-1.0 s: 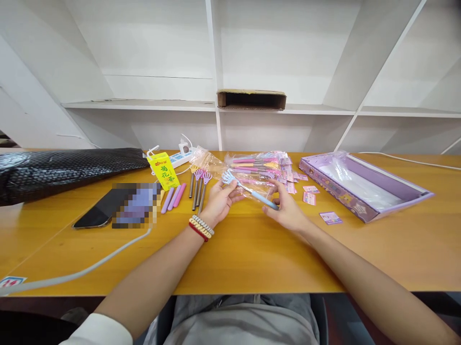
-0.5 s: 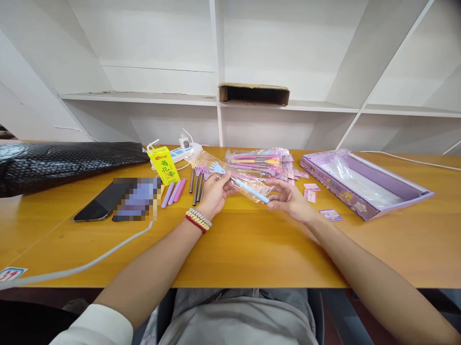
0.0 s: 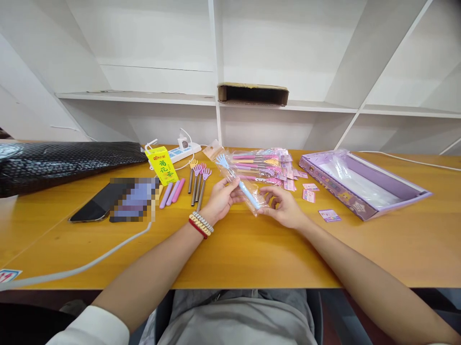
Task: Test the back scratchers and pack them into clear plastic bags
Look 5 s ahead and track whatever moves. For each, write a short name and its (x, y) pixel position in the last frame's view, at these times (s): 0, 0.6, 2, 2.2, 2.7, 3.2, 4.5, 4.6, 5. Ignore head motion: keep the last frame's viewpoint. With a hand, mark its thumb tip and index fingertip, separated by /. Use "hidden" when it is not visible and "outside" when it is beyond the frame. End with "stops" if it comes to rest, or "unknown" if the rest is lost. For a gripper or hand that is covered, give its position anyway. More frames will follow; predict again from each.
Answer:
blue back scratcher: (238, 183) (233, 181) (250, 183) (252, 181) (248, 176) (258, 182) stops
clear plastic bag: (232, 176) (229, 178) (250, 181) (253, 180) (249, 176) (260, 183) (262, 189) stops
pink label card: (308, 196) (308, 196) (308, 196) (308, 196) (308, 194) (306, 178) (307, 176) (304, 177) (301, 180)
left hand: (242, 181)/(239, 181) (240, 181)/(234, 180) (260, 214)/(256, 192) (258, 211)/(258, 191) (247, 199)/(247, 181) (247, 202)/(248, 189) (243, 199)/(245, 188) (242, 196)/(242, 185) (237, 191)/(235, 181)
right hand: (259, 212)/(260, 192) (259, 221)/(259, 218) (256, 206)/(263, 204) (257, 205)/(265, 196) (306, 188)/(313, 190) (302, 183)/(309, 180) (300, 178)/(308, 174) (298, 179)/(307, 175) (299, 184)/(303, 178)

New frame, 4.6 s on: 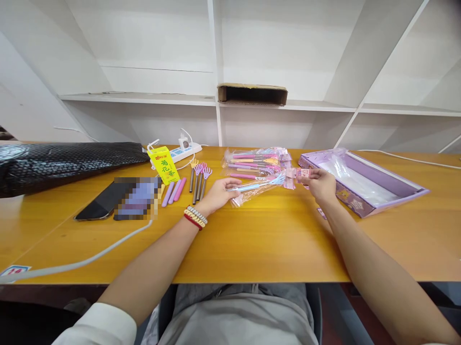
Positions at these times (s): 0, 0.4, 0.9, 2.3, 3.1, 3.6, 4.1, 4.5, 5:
blue back scratcher: (259, 185) (258, 184) (255, 185) (258, 192) (258, 195) stops
clear plastic bag: (261, 187) (260, 186) (259, 186) (261, 193) (261, 197) stops
pink label card: (303, 175) (299, 178) (293, 180) (291, 187) (291, 195) stops
left hand: (242, 194)/(242, 184) (238, 189)/(235, 179) (238, 189)/(235, 180) (240, 194)/(236, 188) (236, 195)/(233, 193) (234, 193)/(232, 195) (232, 193)/(233, 194) stops
right hand: (297, 177)/(306, 174) (298, 182)/(302, 176) (296, 182)/(298, 179) (290, 186)/(290, 187) (290, 194)/(293, 191) (288, 195)/(295, 190) (286, 195)/(294, 190) (286, 195)/(294, 189) (287, 196)/(291, 192)

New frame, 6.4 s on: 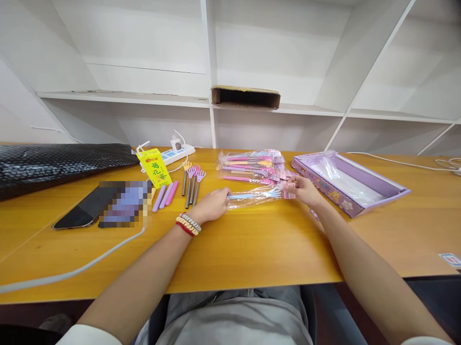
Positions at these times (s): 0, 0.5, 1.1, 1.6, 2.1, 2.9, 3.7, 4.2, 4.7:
blue back scratcher: (254, 196) (255, 194) (252, 186) (246, 154) (252, 153) (249, 156) stops
clear plastic bag: (258, 196) (258, 195) (254, 187) (248, 156) (254, 154) (251, 157) stops
pink label card: (289, 191) (290, 186) (286, 182) (275, 154) (275, 155) (279, 156) stops
left hand: (228, 199)/(230, 198) (232, 201)/(234, 203) (228, 188)/(227, 184) (224, 155)/(218, 152) (234, 152)/(233, 154) (238, 178)/(239, 174) (224, 196)/(222, 198) (200, 189)/(195, 188) (201, 190)/(195, 191)
right hand: (283, 187)/(288, 186) (285, 182)/(287, 180) (282, 178)/(285, 178) (275, 152)/(275, 148) (275, 155)/(275, 152) (296, 170)/(295, 175) (296, 191)/(297, 194) (293, 191)/(295, 194) (306, 188)/(307, 189)

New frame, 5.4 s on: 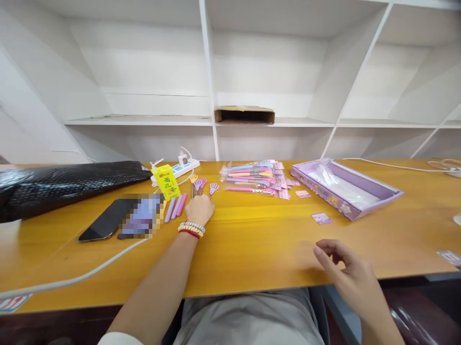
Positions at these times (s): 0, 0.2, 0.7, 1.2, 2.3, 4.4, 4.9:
purple back scratcher: (211, 195) (211, 196) (209, 191) (268, 236) (250, 223) (236, 182) (242, 181)
left hand: (210, 202)/(206, 204) (208, 204)/(207, 205) (204, 209)/(205, 207) (255, 251)/(260, 252) (247, 239)/(250, 237) (233, 193)/(233, 195) unknown
right hand: (319, 252)/(320, 249) (312, 251)/(313, 247) (298, 257)/(296, 253) (267, 275)/(262, 241) (306, 225)/(304, 216) unknown

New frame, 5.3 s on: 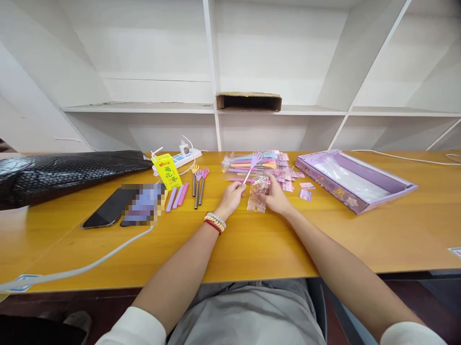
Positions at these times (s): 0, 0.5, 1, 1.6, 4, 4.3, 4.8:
purple back scratcher: (249, 172) (249, 181) (259, 184) (264, 198) (261, 205) (258, 204) (263, 192)
clear plastic bag: (258, 194) (253, 202) (259, 201) (263, 216) (266, 205) (246, 202) (249, 208)
left hand: (245, 186)/(244, 192) (252, 189)/(252, 195) (259, 196)/(254, 200) (249, 185)/(248, 183) (244, 186)/(243, 186) (242, 195)/(243, 189) (242, 199)/(241, 188)
right hand: (257, 195)/(259, 176) (254, 198)/(250, 187) (257, 191)/(257, 194) (261, 199)/(268, 206) (259, 189)/(263, 191) (252, 207)/(261, 205) (266, 195)/(270, 198)

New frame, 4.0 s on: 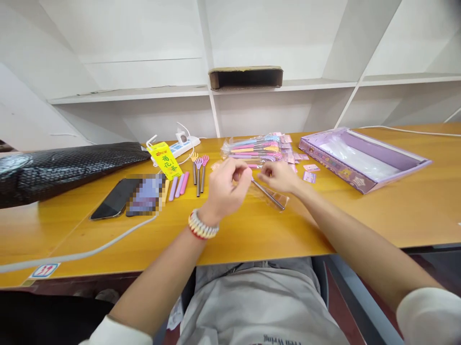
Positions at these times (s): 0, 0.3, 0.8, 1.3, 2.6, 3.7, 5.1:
purple back scratcher: (263, 190) (260, 189) (265, 177) (265, 179) (267, 179) (265, 170) (267, 176)
clear plastic bag: (268, 190) (248, 188) (251, 194) (253, 194) (260, 172) (267, 159) (228, 175)
left hand: (243, 172)/(243, 172) (243, 181)/(244, 176) (243, 186)/(242, 174) (243, 186)/(239, 176) (216, 163)/(212, 161) (237, 180)/(239, 165) (234, 175)/(232, 173)
right hand: (260, 174)/(264, 176) (254, 193)/(263, 190) (268, 180)/(272, 182) (271, 180)/(273, 179) (268, 173)/(264, 177) (263, 178)/(262, 158) (271, 178)/(273, 181)

